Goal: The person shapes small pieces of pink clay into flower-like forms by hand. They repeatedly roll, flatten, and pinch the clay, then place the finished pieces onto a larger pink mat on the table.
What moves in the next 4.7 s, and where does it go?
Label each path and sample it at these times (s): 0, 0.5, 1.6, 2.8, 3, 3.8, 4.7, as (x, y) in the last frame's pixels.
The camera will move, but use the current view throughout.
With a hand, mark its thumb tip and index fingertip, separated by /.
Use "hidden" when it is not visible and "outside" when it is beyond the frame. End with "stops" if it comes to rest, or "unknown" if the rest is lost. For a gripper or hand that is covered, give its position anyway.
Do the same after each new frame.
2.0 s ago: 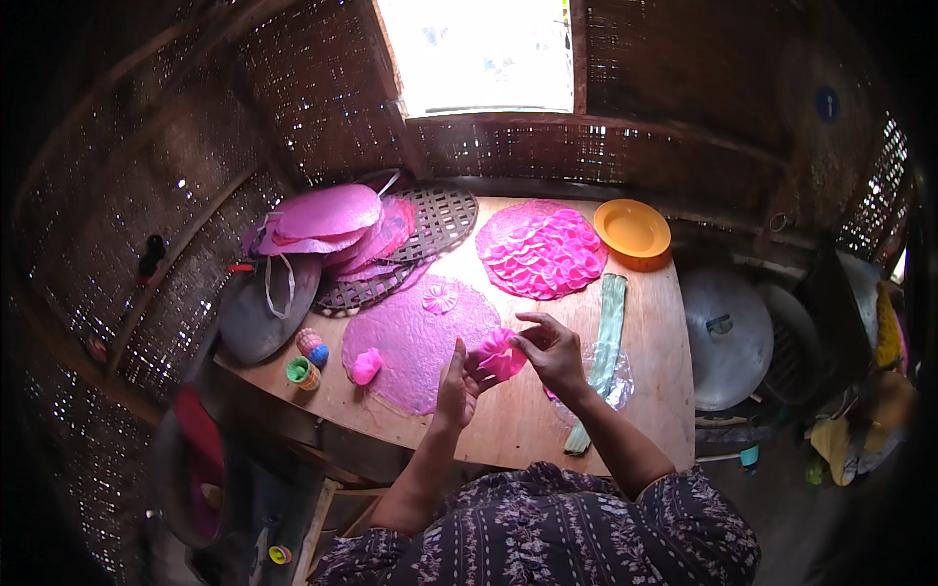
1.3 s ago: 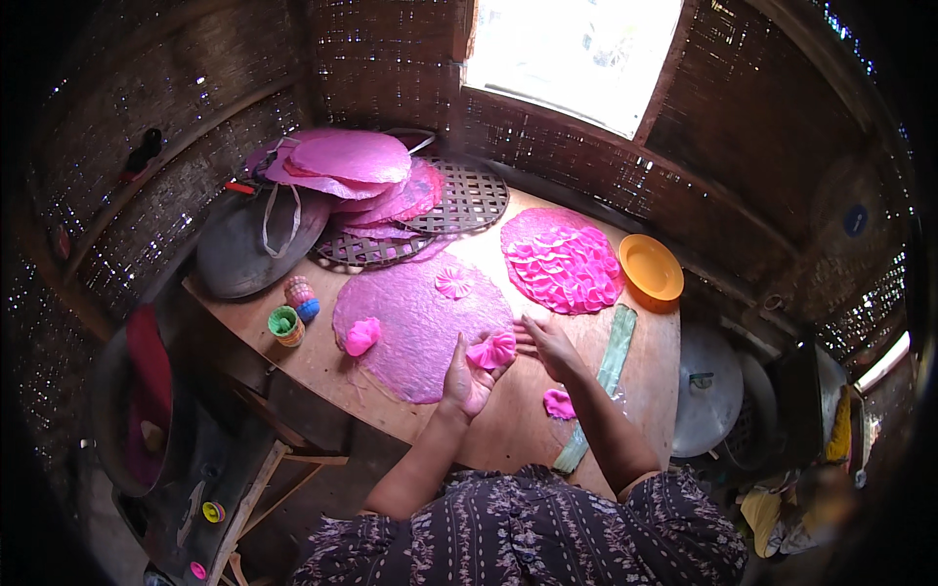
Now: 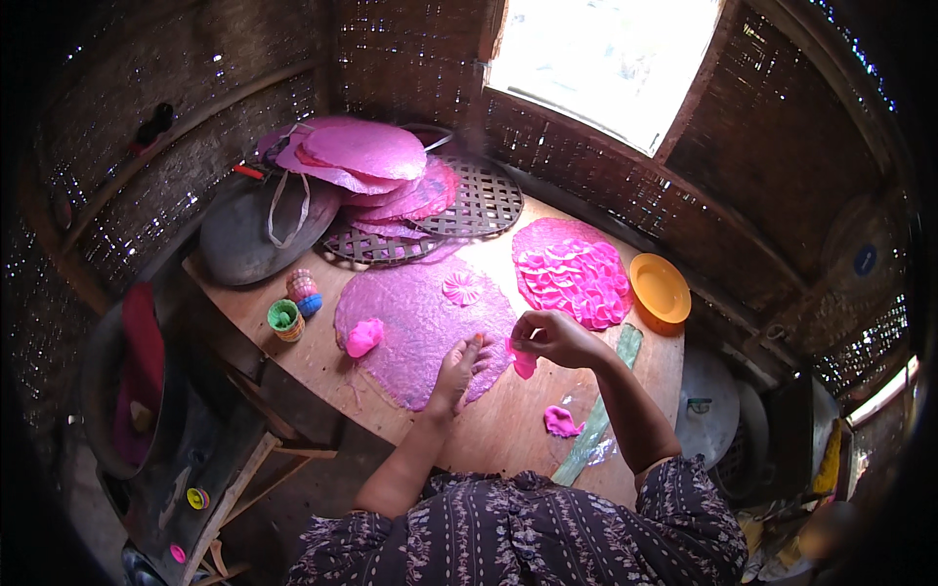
pink clay flower: (522, 356) (496, 344) (501, 317) (485, 318) stops
small pink clay piece: (561, 422) (561, 422) (561, 422) (562, 419) (565, 420) (587, 423) (568, 421)
left hand: (476, 335)/(489, 339) (476, 336)/(487, 332) (445, 332)/(461, 326) (450, 325)/(450, 322) (466, 329)/(453, 322) (451, 319)/(453, 307) (518, 377)/(514, 361)
right hand: (515, 345)/(516, 343) (521, 320)/(502, 331) (508, 311)/(502, 298) (554, 422)/(558, 411) (555, 419)/(558, 405) (574, 420)/(575, 411) (550, 424)/(560, 408)

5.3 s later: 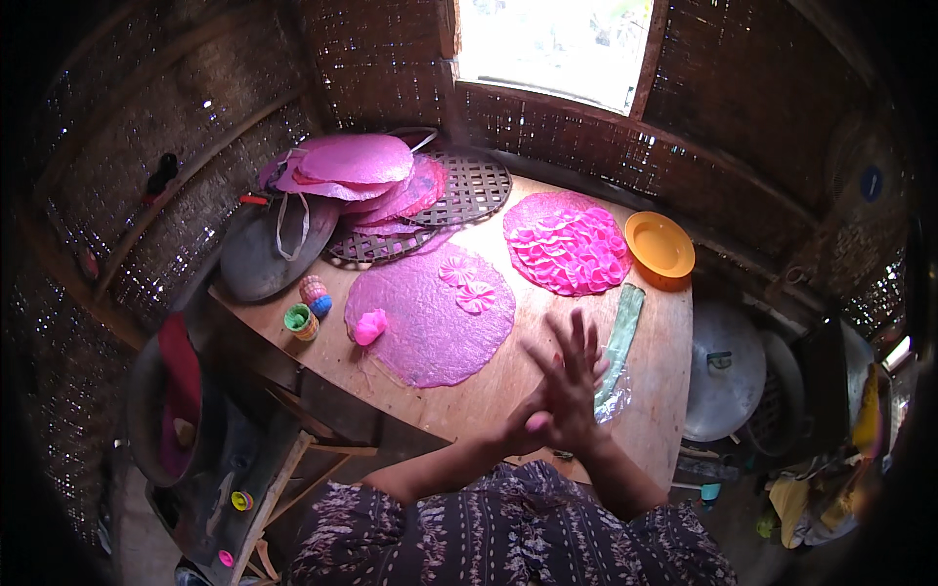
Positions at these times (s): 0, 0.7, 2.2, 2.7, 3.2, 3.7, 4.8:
small pink clay piece: (539, 423) (532, 492) (607, 384) (597, 401) (625, 336) (617, 360) (579, 336)
clear plastic sheet: (610, 393) (610, 393) (580, 386) (554, 415) (595, 356) (560, 403) (560, 403)
left hand: (550, 386)/(571, 336) (577, 405)/(606, 405) (576, 430)/(579, 417) (571, 471)/(574, 448) (570, 469)/(572, 447) (583, 346)/(581, 339) (503, 322)/(524, 322)
right hand: (539, 410)/(534, 337) (535, 489)/(519, 404) (594, 389)/(596, 381) (578, 416)/(603, 392) (611, 339)/(634, 321) (617, 343)/(617, 347) (565, 334)/(577, 322)

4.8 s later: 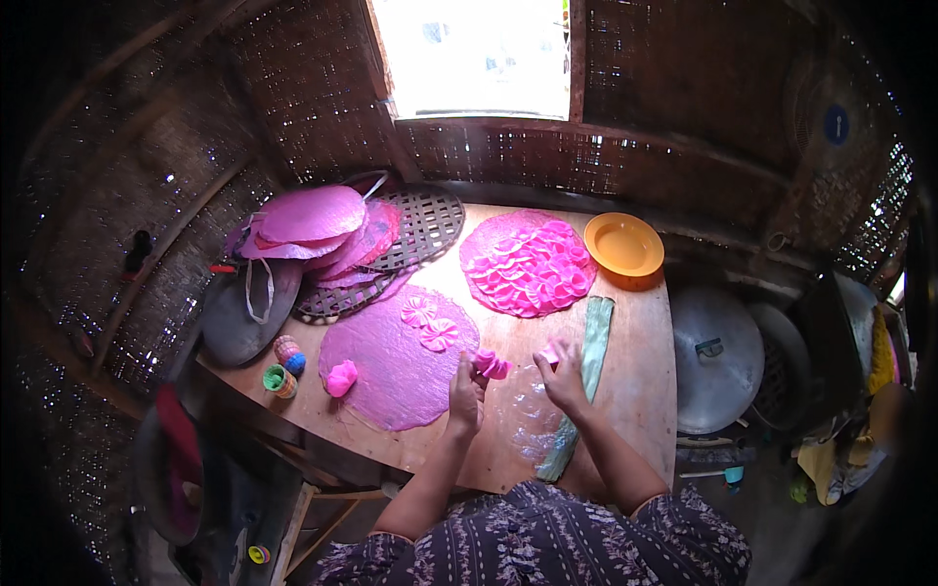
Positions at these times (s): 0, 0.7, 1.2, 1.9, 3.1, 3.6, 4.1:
pink clay flower: (418, 311) (418, 311) (418, 311) (418, 311) (435, 339) (459, 364) hidden
left hand: (466, 356)/(489, 353) (487, 371)/(485, 363) (449, 378)/(448, 363) (406, 365)/(417, 357) (437, 355)/(436, 345) (416, 343)/(456, 356) (413, 349)/(404, 339)
right hand: (534, 357)/(546, 342) (497, 372)/(483, 354) (483, 375)/(466, 358) (478, 321)/(456, 322) (471, 350)/(443, 349) (463, 355)/(465, 333) (508, 252)/(506, 214)

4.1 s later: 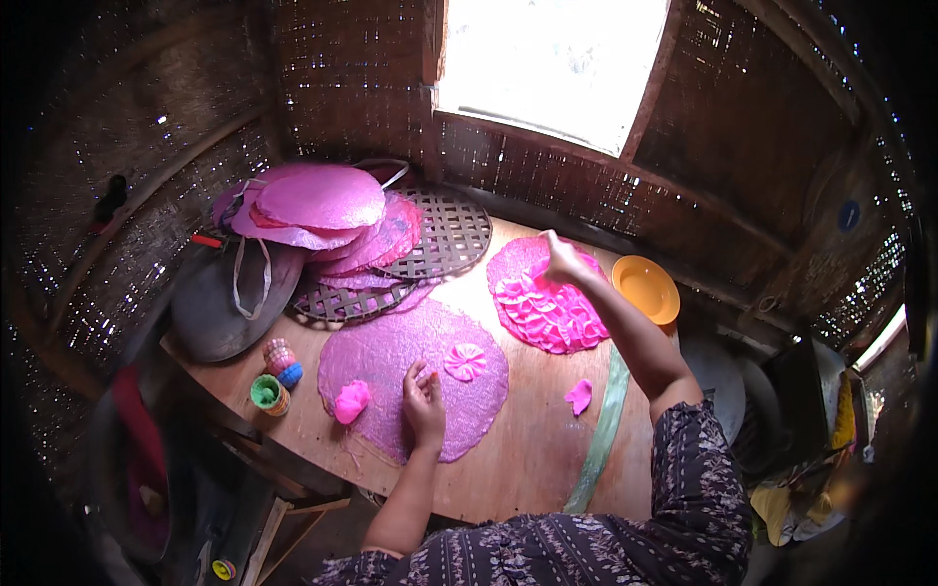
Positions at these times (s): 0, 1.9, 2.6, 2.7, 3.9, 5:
small pink clay piece: (579, 396) (587, 404) (499, 425) (507, 421) (442, 368) (553, 373)
large pink clay lump: (350, 401) (326, 391) hidden hidden (358, 383) (358, 383)
left hand: (434, 375)/(422, 361) (322, 387)/(323, 371) (498, 422)/(493, 429) (509, 424)/(500, 429) (401, 342)/(428, 351) (489, 372)/(496, 330)
right hand: (542, 281)/(543, 240) (599, 358)/(586, 381) (483, 376)/(496, 400) (495, 365)/(502, 396) (620, 324)/(641, 302) (505, 411)/(502, 343)

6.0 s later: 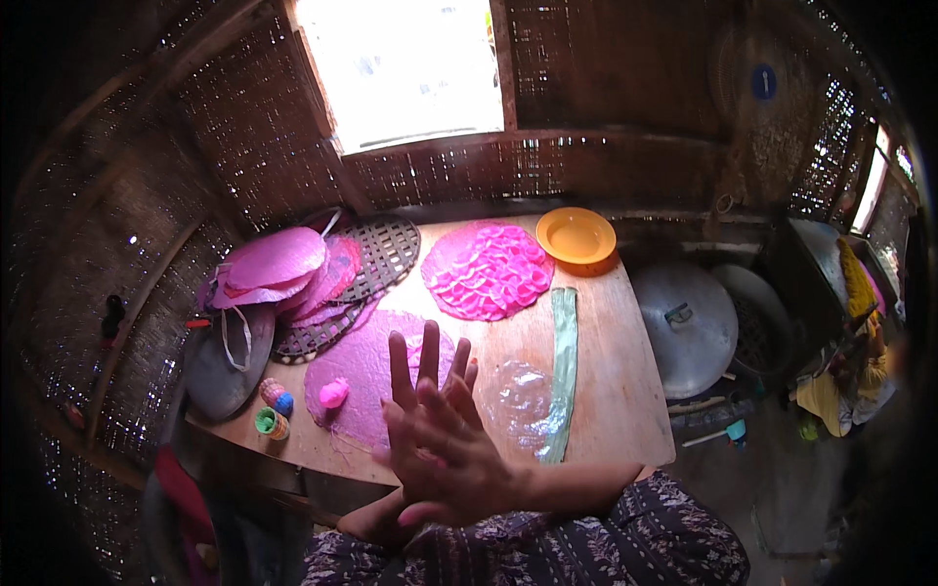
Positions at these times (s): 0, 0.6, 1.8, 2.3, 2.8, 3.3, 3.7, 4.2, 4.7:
small pink clay piece: hidden (464, 532) (467, 389) (518, 395) (569, 400) (572, 391) (577, 344) (557, 360) (536, 354)
clear plastic sheet: (525, 406) (525, 406) (502, 337) (520, 377) (550, 392) (557, 423) (550, 345) (533, 359) (497, 413)
left hand: (374, 408)/(395, 332) (456, 436)/(511, 421) (447, 355)/(482, 347) (509, 361)/(535, 367) (557, 471)/(563, 453) (561, 480)/(560, 463) (561, 479)/(554, 470) (514, 363)/(500, 344) (481, 344)/(520, 353)
right hand: (403, 520)/(374, 448) (457, 541)/(398, 479) (524, 338)/(514, 322) (519, 398)/(527, 376) (562, 411)/(581, 383) (561, 417)/(587, 369) (563, 352)/(589, 309) (544, 357)/(567, 329) (553, 328)/(546, 334)

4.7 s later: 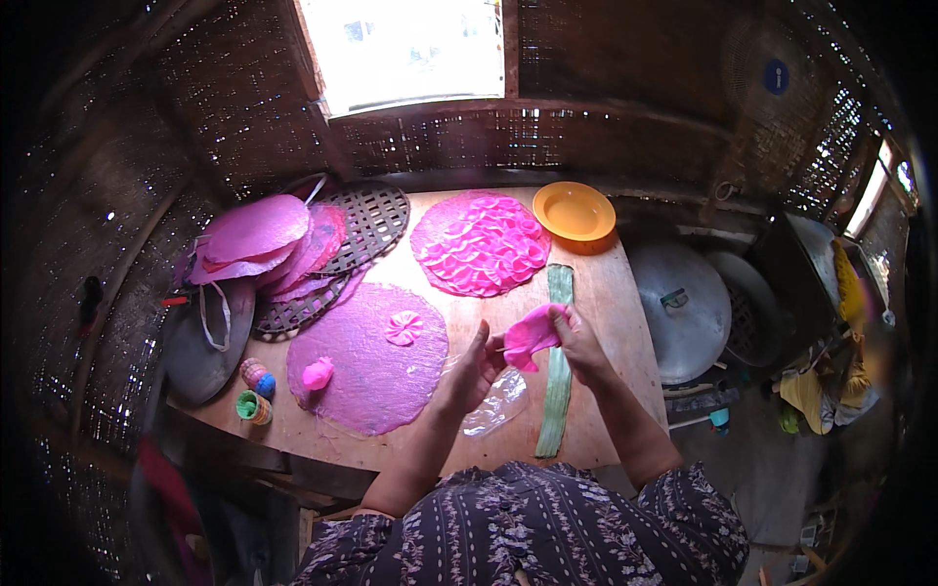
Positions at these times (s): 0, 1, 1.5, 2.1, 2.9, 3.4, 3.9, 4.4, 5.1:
pink clay flower: (405, 328) (405, 328) (405, 328) (405, 328) (405, 328) (401, 322) (424, 347) (447, 357) (464, 349)
small pink clay piece: (533, 335) (480, 346) (489, 359) (451, 341) (405, 323) (395, 319) (424, 347) (447, 357) (464, 349)
left hand: (476, 324)/(517, 335) (468, 347)/(466, 338) (477, 359)/(479, 342) (447, 349)/(452, 334) (370, 373)/(373, 363) (374, 361)/(379, 353) (380, 344)/(407, 343) (417, 344)/(423, 341) (461, 359)/(427, 326)
right hand: (553, 309)/(544, 315) (489, 333)/(485, 332) (486, 354)/(472, 341) (480, 346)/(453, 335) (434, 319)/(413, 326) (437, 319)/(409, 325) (458, 342)/(431, 342) (452, 346)/(447, 324) (468, 352)/(456, 313)

